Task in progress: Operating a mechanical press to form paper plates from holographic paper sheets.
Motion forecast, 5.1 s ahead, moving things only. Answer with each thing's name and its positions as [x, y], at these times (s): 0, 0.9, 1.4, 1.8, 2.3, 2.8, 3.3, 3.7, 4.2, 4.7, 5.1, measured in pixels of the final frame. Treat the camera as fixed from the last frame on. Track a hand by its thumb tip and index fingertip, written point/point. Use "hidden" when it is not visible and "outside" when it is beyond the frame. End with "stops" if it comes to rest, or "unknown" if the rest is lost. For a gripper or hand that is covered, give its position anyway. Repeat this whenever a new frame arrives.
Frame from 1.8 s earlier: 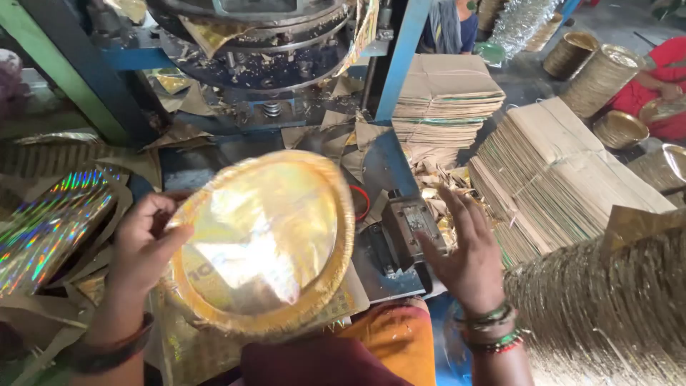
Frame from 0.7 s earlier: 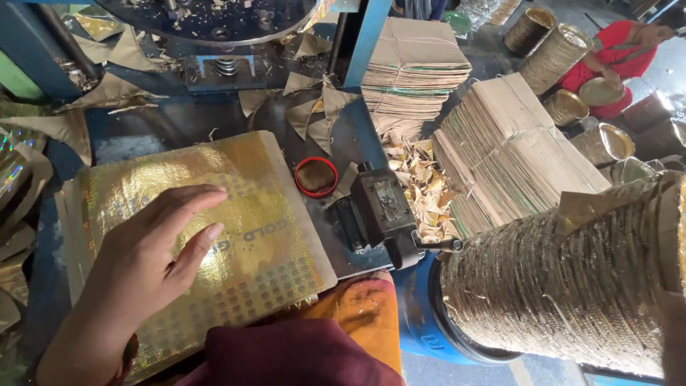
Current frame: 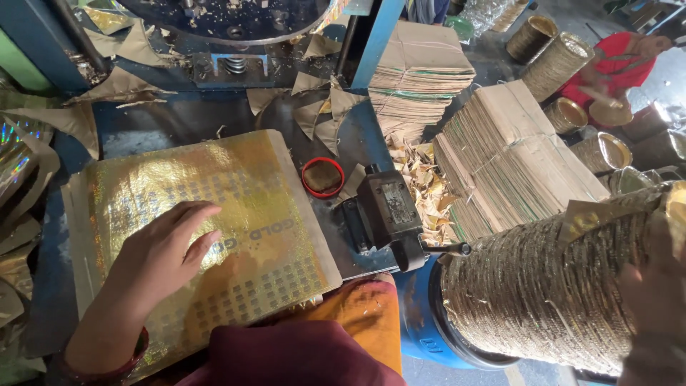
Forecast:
bunch of gold holographic sheets: [210, 241] [210, 241] [210, 241] [210, 241] [203, 242] [200, 239] [203, 238] [197, 237] [186, 240] stops
left hand: [218, 236]/[214, 210] [183, 214]/[171, 193] [198, 180]/[171, 158] [177, 164]/[180, 160] [178, 165]/[191, 171] [175, 169]/[159, 157] [163, 158]/[179, 174] [157, 154]/[166, 153] [179, 165]/[155, 148] [157, 159]/[159, 152] [162, 163]/[148, 149]
right hand: [631, 266]/[664, 230] [496, 187]/[531, 132] [306, 181]/[305, 162] [279, 150]/[280, 126] [247, 157]/[246, 140] [254, 159]/[239, 139] [257, 159]/[244, 130] [255, 158]/[250, 135] [262, 160]/[258, 127] [227, 164]/[233, 142] [248, 163]/[245, 143]

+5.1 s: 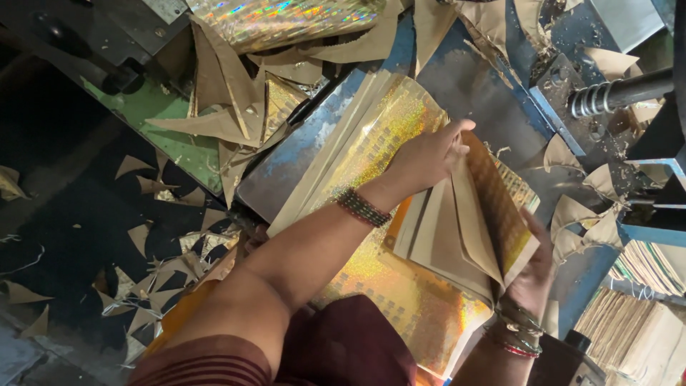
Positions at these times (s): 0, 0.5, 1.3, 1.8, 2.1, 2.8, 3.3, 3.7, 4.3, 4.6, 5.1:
bunch of gold holographic sheets: [401, 234] [402, 231] [404, 231] [404, 229] [432, 233] [583, 305] [574, 265] [424, 199] [419, 204] [418, 200] [422, 206]
left hand: [464, 151]/[470, 124] [469, 153]/[470, 117] [454, 145]/[470, 106] [479, 151]/[462, 83] [479, 168]/[500, 117] [567, 266]/[579, 236] [470, 193]/[459, 182] [386, 141]/[374, 131] [397, 140]/[385, 134] [401, 149]/[380, 138] [393, 135]/[383, 129]
right hand: [524, 253]/[529, 218] [487, 255]/[508, 219] [465, 272]/[482, 221] [479, 283]/[492, 231] [482, 279]/[498, 268] outside outside outside unknown

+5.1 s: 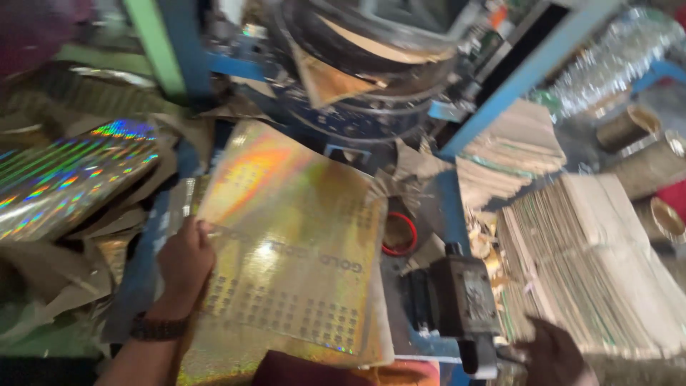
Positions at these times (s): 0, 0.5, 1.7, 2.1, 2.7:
bunch of gold holographic sheets: [289, 241] [258, 255] [338, 279] [342, 284] [85, 159]
round gold paper plate: [354, 66] [354, 66] [255, 249] [258, 255] [152, 324]
left hand: [202, 222]/[196, 224] [201, 226]/[197, 227] [211, 234]/[210, 237] [191, 214]/[189, 221] outside
right hand: [539, 328]/[532, 316] [430, 168]/[433, 160] [347, 153]/[334, 132] [374, 275]/[377, 238] [387, 305]/[390, 269]

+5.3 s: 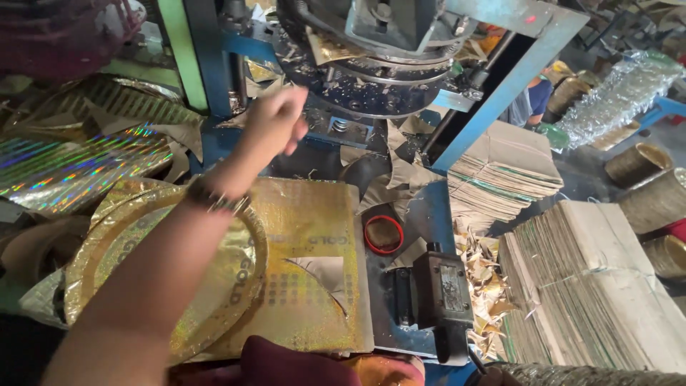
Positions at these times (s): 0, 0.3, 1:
round gold paper plate: [171, 273] [178, 269] [303, 296]
left hand: [302, 100]/[309, 103] [157, 209]/[134, 194] [255, 242]/[247, 183]

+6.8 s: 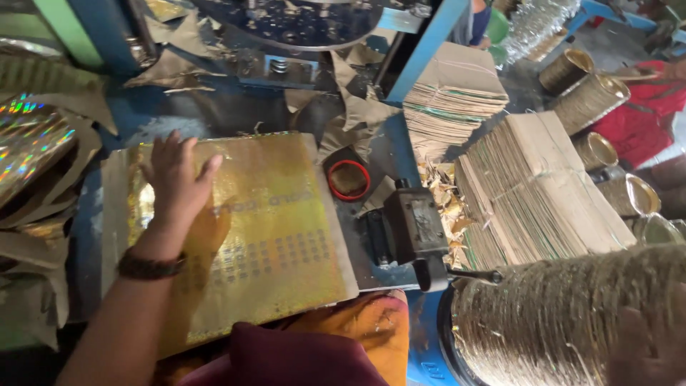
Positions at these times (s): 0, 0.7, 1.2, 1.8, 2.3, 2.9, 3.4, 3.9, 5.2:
bunch of gold holographic sheets: [238, 236] [238, 236] [238, 236] [234, 226] [233, 227] [238, 230] [229, 226] [221, 230] [254, 210]
left hand: [220, 162]/[200, 144] [232, 172]/[208, 145] [212, 152]/[212, 143] [210, 161]/[182, 127] [219, 156]/[216, 160] [213, 152]/[219, 169] [206, 160]/[202, 169] [201, 153]/[191, 136] [165, 169]/[138, 135]
right hand: [622, 319]/[661, 304] [336, 164]/[335, 153] [293, 150]/[292, 116] [271, 169]/[266, 141] [266, 149]/[265, 123] [276, 140]/[281, 125] [256, 183]/[245, 147] [262, 188]/[246, 162] [320, 219]/[324, 216]

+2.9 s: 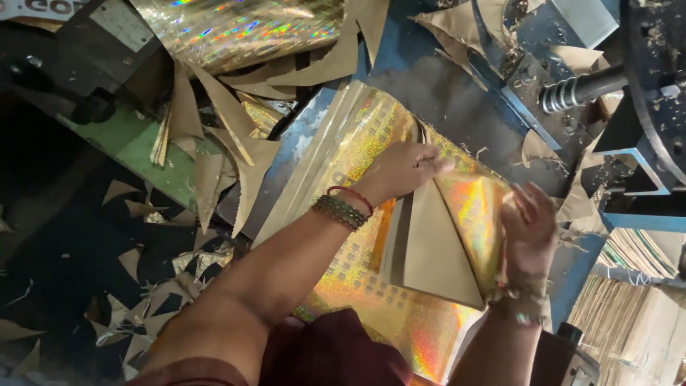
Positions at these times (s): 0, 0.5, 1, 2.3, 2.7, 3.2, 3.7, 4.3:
bunch of gold holographic sheets: [388, 234] [393, 235] [384, 231] [420, 235] outside [556, 270] [404, 196] [397, 200]
left hand: [450, 166]/[428, 174] [438, 169]/[423, 169] [438, 157]/[444, 131] [399, 145]/[419, 105] outside [491, 245]/[479, 235] [353, 155]/[338, 149] [350, 154]/[333, 151]
right hand: [509, 204]/[520, 188] [466, 238]/[493, 201] [466, 247]/[482, 217] [467, 298]/[471, 297] outside outside outside outside

